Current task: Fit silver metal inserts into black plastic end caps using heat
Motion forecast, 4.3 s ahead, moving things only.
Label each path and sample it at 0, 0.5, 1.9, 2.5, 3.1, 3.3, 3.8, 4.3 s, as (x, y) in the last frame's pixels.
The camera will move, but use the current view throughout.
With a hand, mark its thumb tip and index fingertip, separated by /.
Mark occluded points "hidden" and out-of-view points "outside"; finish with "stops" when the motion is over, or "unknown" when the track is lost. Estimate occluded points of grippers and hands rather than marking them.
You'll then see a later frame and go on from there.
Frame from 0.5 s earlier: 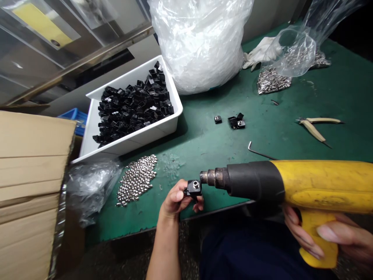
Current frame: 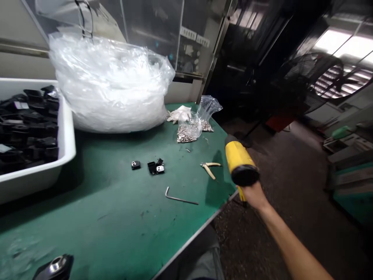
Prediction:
yellow and black heat gun: (226, 179) (239, 153) (231, 160) stops
red-handled pliers: hidden hidden (109, 269) (112, 269) (111, 278) (109, 279) outside outside
black plastic end cap: hidden hidden (127, 236) (127, 237) (124, 245) (120, 246) (114, 249) (100, 253)
silver metal insert: hidden hidden (133, 228) (132, 229) (129, 236) (126, 237) (121, 239) (108, 243)
metal hex key: (180, 200) (180, 200) (157, 217) (153, 221) (151, 231) (147, 233) (143, 237) (132, 241)

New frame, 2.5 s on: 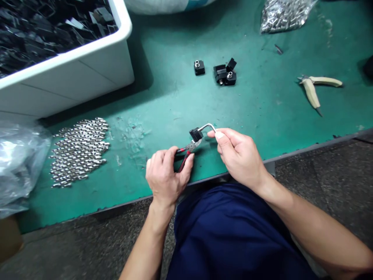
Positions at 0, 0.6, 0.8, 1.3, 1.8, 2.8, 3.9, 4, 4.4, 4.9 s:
red-handled pliers: (188, 151) (189, 156) (188, 156) (185, 156) (177, 157) (178, 155) (195, 161) (196, 161) (199, 161) (200, 161)
black plastic end cap: (196, 135) (196, 141) (193, 140) (188, 140) (178, 138) (174, 138) (211, 148) (213, 150) (217, 152) (219, 153)
silver metal insert: (199, 130) (199, 133) (196, 133) (192, 134) (183, 133) (181, 133) (211, 142) (213, 144) (216, 146) (219, 146)
metal hex key: (214, 131) (214, 137) (211, 137) (208, 139) (200, 139) (198, 140) (222, 143) (222, 145) (225, 144) (224, 142)
left hand: (190, 158)/(179, 150) (191, 164)/(182, 156) (190, 164)/(181, 156) (187, 164)/(178, 157) (183, 162)/(174, 157) (180, 163)/(172, 157) (195, 167)/(189, 158) (196, 167)/(191, 158) (196, 168)/(194, 157) (198, 168)/(196, 156)
right hand: (218, 134)/(207, 135) (222, 147)/(207, 143) (219, 148)/(204, 143) (212, 147)/(202, 157) (203, 145)/(200, 164) (194, 153)/(184, 164) (231, 149)/(227, 163) (233, 150)/(229, 163) (235, 147)/(239, 162) (231, 145)/(241, 159)

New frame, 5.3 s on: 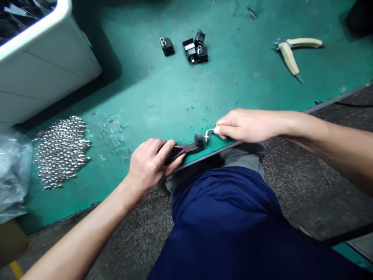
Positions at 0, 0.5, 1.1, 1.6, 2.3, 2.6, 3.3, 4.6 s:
red-handled pliers: (182, 150) (180, 149) (177, 149) (173, 148) (162, 137) (162, 142) (165, 138) (160, 161)
black plastic end cap: (199, 141) (197, 139) (193, 136) (189, 135) (172, 122) (177, 111) stops
silver metal insert: (206, 137) (205, 133) (195, 138) (179, 142) (182, 125) (187, 123) (180, 126) (167, 145)
metal hex key: (214, 130) (214, 129) (210, 131) (200, 134) (200, 122) (204, 122) (210, 138) (190, 136)
left hand: (181, 156)/(177, 145) (178, 156)/(174, 144) (176, 155)/(170, 144) (171, 154)/(164, 144) (165, 146)/(155, 138) (166, 153)/(157, 143) (167, 149)/(155, 135) (163, 171)/(150, 159)
right hand: (212, 133)/(229, 139) (215, 129)/(225, 141) (213, 132)/(228, 148) (202, 136)/(219, 152) (203, 122)/(211, 142) (206, 122)/(210, 141) (198, 128)/(198, 140) (189, 145)/(188, 142)

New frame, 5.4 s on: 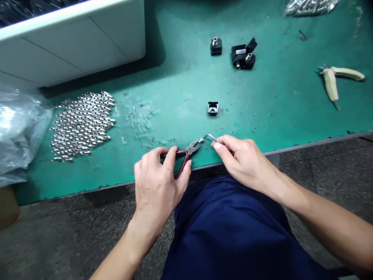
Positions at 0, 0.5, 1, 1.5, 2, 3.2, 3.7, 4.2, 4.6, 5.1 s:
red-handled pliers: (188, 153) (186, 152) (194, 150) (193, 152) (198, 153) (181, 160) (174, 154) (166, 147) (166, 146) (168, 145)
silver metal insert: (202, 140) (202, 140) (209, 138) (206, 132) (207, 134) (171, 143) (161, 137) (149, 130) (146, 125) (152, 123)
metal hex key: (215, 140) (215, 140) (218, 136) (227, 126) (225, 128) hidden hidden hidden (255, 133) (255, 133)
cream-handled cutters: (333, 79) (333, 79) (333, 79) (333, 79) (333, 79) hidden hidden (195, 137) (190, 138) (189, 137)
left hand: (188, 163)/(177, 148) (185, 162)/(175, 146) (192, 160)/(185, 146) (195, 163)/(192, 152) (197, 163)/(201, 163) (175, 163)/(199, 165) unknown
right hand: (217, 145)/(216, 152) (216, 146)/(213, 151) (220, 140)/(215, 146) (221, 137)/(217, 137) (218, 137)/(212, 138) unknown

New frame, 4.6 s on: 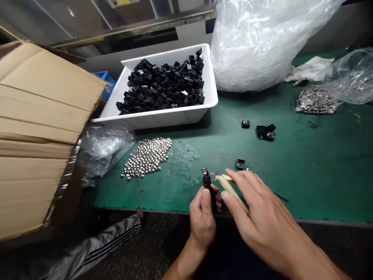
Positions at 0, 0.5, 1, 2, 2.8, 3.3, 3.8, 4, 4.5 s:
cream-handled cutters: (227, 185) (227, 183) (230, 182) (232, 178) (230, 176) (224, 172) (231, 163) (230, 171) (230, 172)
right hand: (227, 193)/(221, 174) (226, 191)/(222, 173) (228, 189)/(223, 172) (233, 187)/(223, 184) (231, 184)/(229, 194) (224, 178)/(225, 187) (229, 168)/(226, 169) (229, 179)/(223, 174) (229, 178)/(224, 181)

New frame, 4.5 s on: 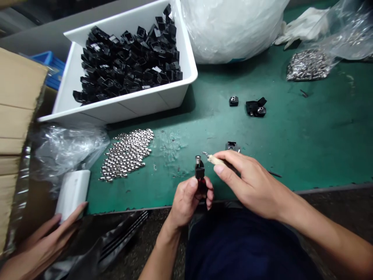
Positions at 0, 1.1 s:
red-handled pliers: (200, 173) (209, 196)
silver metal insert: (198, 159) (213, 181)
cream-handled cutters: (217, 161) (235, 160)
left hand: (194, 179)/(211, 188) (205, 193)/(214, 212)
right hand: (218, 167)/(213, 171) (228, 181)/(228, 164)

